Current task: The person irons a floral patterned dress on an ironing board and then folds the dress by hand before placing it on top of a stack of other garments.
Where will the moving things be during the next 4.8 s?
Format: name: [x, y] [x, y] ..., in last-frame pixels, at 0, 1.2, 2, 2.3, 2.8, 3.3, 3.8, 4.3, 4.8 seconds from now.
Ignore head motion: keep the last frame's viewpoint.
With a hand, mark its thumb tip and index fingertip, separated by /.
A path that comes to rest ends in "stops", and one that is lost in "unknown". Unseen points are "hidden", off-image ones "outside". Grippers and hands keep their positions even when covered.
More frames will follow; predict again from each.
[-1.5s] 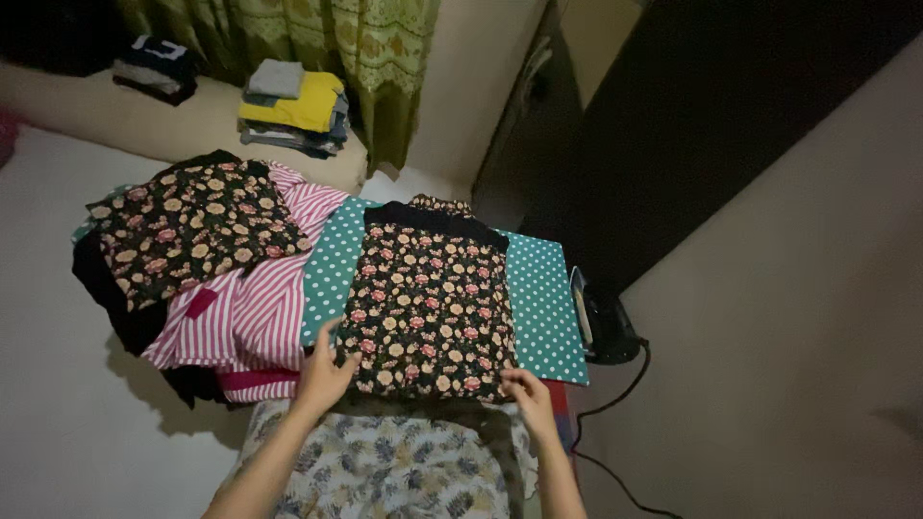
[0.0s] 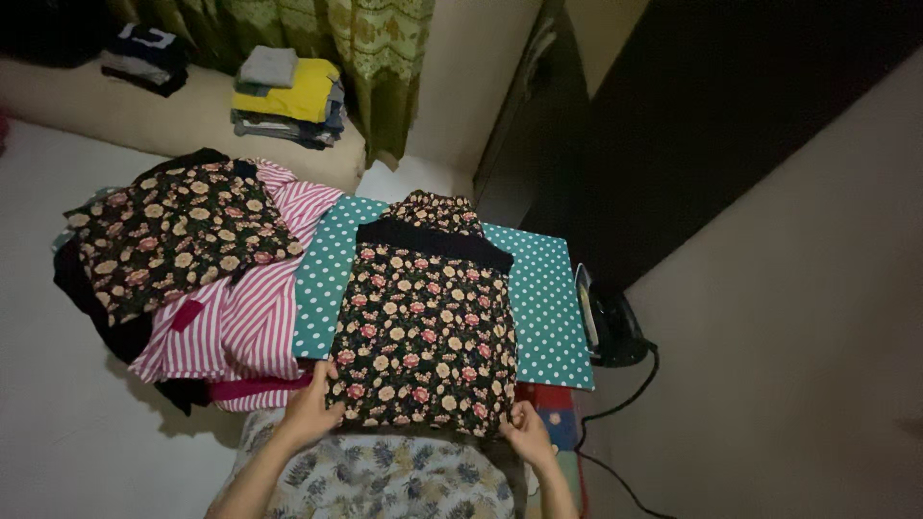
floral dress with black hem: [425, 329] [421, 326] [440, 302] [426, 293] [438, 270] [438, 289] [448, 187] [482, 156] [571, 200]
left hand: [343, 406]/[331, 374] [378, 274]/[336, 262] [400, 229]/[391, 184] [393, 211]/[377, 183] [407, 187]/[384, 165] [426, 233]/[391, 213] [422, 133]/[415, 101] [457, 94]/[457, 7] [538, 138]/[558, 59]
right hand: [502, 424]/[513, 415] [485, 287]/[502, 293] [523, 265]/[525, 248] [479, 236]/[499, 233] [495, 207]/[495, 213] [463, 226]/[467, 217] [512, 136]/[511, 134] [586, 144]/[594, 160] [658, 189]/[651, 189]

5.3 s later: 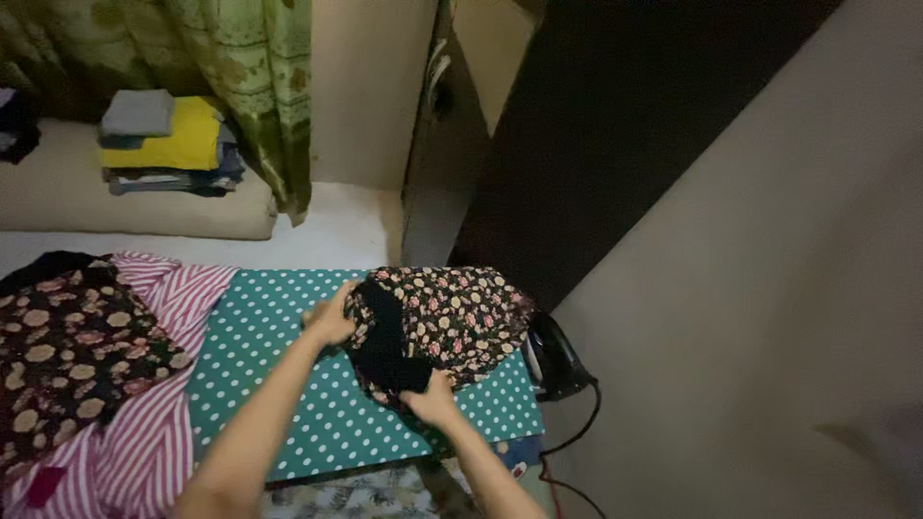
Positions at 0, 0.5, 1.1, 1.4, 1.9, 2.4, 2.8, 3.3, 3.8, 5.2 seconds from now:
floral dress with black hem: [433, 329] [368, 357] [378, 367] [311, 390] [285, 400] [285, 393] [282, 402] [318, 394] stops
left hand: [359, 321]/[357, 281] [243, 297]/[263, 287] [292, 328]/[275, 308] [218, 322]/[197, 300] [273, 374]/[233, 378] [295, 329]/[300, 322] [351, 279]/[338, 247] [366, 372]/[328, 357] [381, 385]/[329, 357] [401, 375]/[374, 329]
right hand: [406, 394]/[414, 371] [331, 485]/[314, 458] [340, 447]/[334, 424] [248, 481]/[262, 442] [352, 382]/[378, 346] [313, 450]/[313, 441] [373, 356]/[380, 335] [456, 367]/[458, 364] [469, 429]/[480, 429] [468, 379]/[477, 381]

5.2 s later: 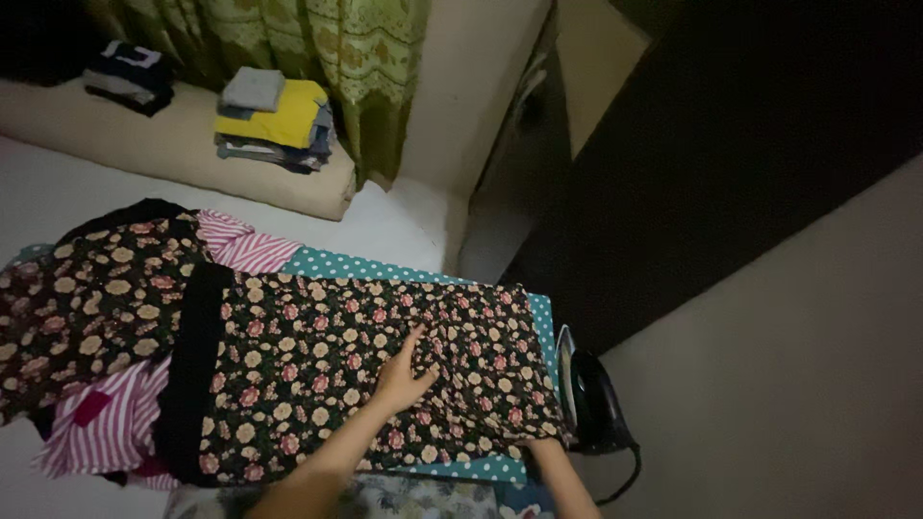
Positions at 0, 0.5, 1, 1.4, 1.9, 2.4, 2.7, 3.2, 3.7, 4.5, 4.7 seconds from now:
folded floral garment: [89, 306] [89, 306] [89, 306] [91, 314] [122, 307] [130, 298] [60, 357] [157, 352] [327, 346] [310, 354] [314, 372]
left hand: [436, 372]/[420, 321] [436, 374]/[398, 323] [313, 343]/[302, 338] [153, 356]/[142, 369] [145, 353]/[150, 357] [200, 313]/[223, 292] [198, 318]/[227, 295] [247, 328]/[286, 305] [277, 328]/[324, 297] [278, 355]/[240, 286] [278, 364]/[233, 305]
right hand: [498, 393]/[506, 398] [510, 411]/[519, 425] [380, 366]/[392, 345] [197, 371]/[176, 317] [182, 366]/[164, 315] [217, 315]/[174, 297] [174, 401]/[122, 358] [258, 338]/[237, 337] [397, 344]/[413, 308] [377, 350]/[388, 316] [362, 361]/[385, 329]

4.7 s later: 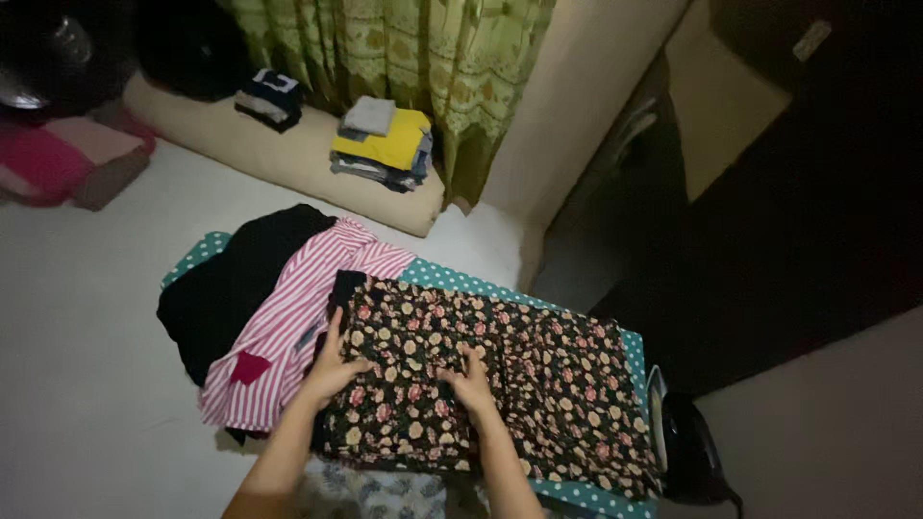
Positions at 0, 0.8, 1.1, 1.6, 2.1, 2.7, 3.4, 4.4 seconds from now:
floral dress with black hem: [512, 386] [512, 386] [512, 386] [512, 386] [515, 383] [510, 387] [493, 376] [516, 374]
folded floral garment: [407, 372] [397, 366] [389, 366] [388, 360] [380, 356] stops
left hand: [369, 361]/[336, 302] [358, 357]/[326, 298] [350, 347]/[317, 289] [425, 364]/[415, 330] [520, 369]/[486, 356] [502, 368]/[488, 345] [543, 398]/[534, 366] [496, 317]/[484, 297]
right hand: [438, 369]/[459, 342] [428, 371]/[451, 341] [424, 359]/[450, 326] [486, 363]/[511, 345] [507, 418]/[510, 416] [578, 390]/[599, 372] [596, 365]/[611, 365] [506, 441]/[505, 409]

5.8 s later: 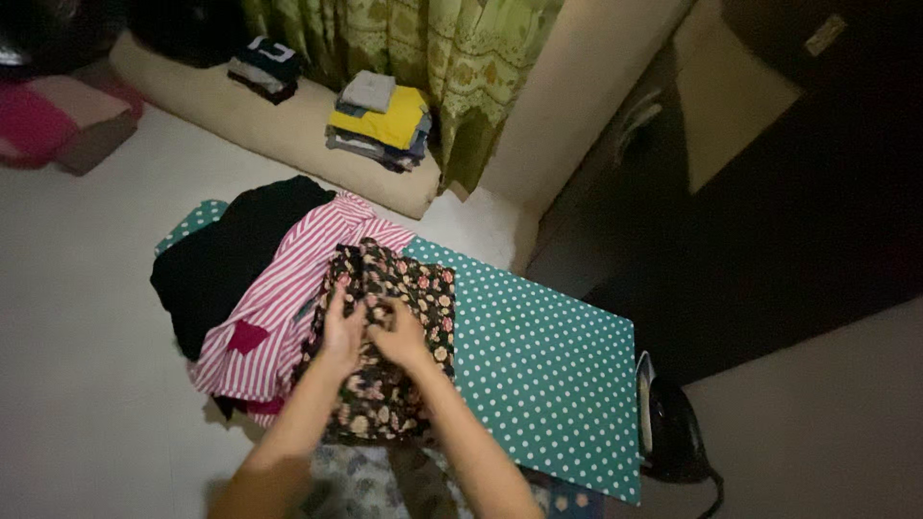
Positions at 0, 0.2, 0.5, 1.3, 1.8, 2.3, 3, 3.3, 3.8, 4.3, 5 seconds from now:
floral dress with black hem: [389, 343] [450, 338] [502, 363] [505, 355] [477, 359] [467, 366] [383, 331] [374, 343] [378, 351] [488, 367] [482, 376]
left hand: [336, 285]/[376, 293] [437, 305]/[449, 299] [498, 363]/[486, 348] [495, 299]/[497, 300] [446, 310]/[446, 292] [529, 340]/[502, 302] [383, 262]/[385, 260] [355, 300]/[333, 274] [353, 286]/[343, 267] [485, 313]/[466, 287] [432, 332]/[415, 317]
right hand: [368, 330]/[382, 300] [492, 324]/[482, 299] [566, 349]/[561, 339] [496, 386]/[508, 375] [442, 398]/[454, 392] [484, 411]/[522, 407] [365, 409]/[366, 389] [329, 432]/[327, 402] [417, 322]/[435, 320] [525, 378]/[534, 387] [480, 346]/[505, 316]

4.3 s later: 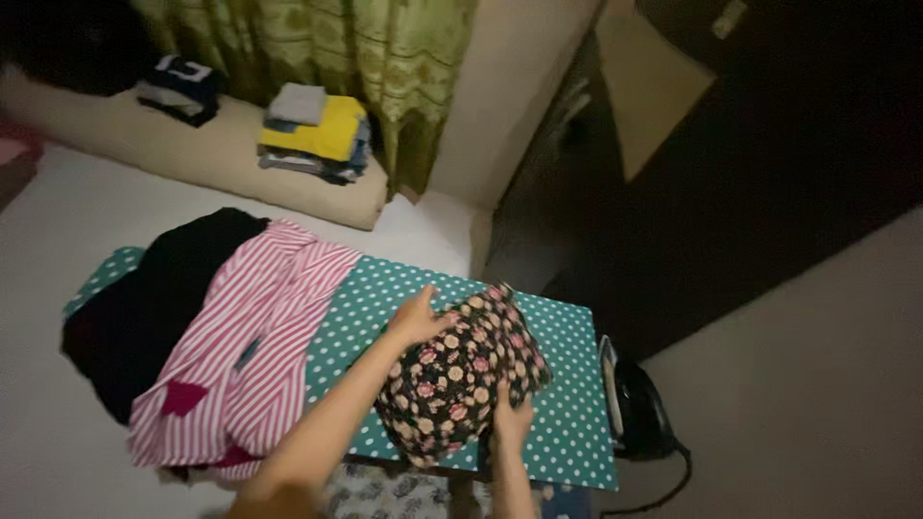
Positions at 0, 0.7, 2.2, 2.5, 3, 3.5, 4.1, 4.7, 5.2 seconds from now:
black electric iron: [635, 405] [635, 405] [635, 405] [635, 405] [635, 405] [635, 405] [635, 405] [617, 410] [605, 401]
left hand: [453, 322]/[432, 296] [400, 347]/[382, 332] [373, 389]/[364, 383] [365, 389]/[350, 369] [445, 344]/[436, 321] [421, 325]/[400, 313] [469, 346]/[465, 321] [476, 370]/[473, 334] [379, 359]/[364, 361]
right hand: [500, 381]/[509, 388] [451, 357]/[474, 323] [418, 379]/[440, 332] [416, 387]/[442, 332] [475, 352]/[490, 331] [506, 335]/[516, 340] [486, 349]/[504, 331] [616, 387]/[640, 395] [609, 370]/[637, 373]

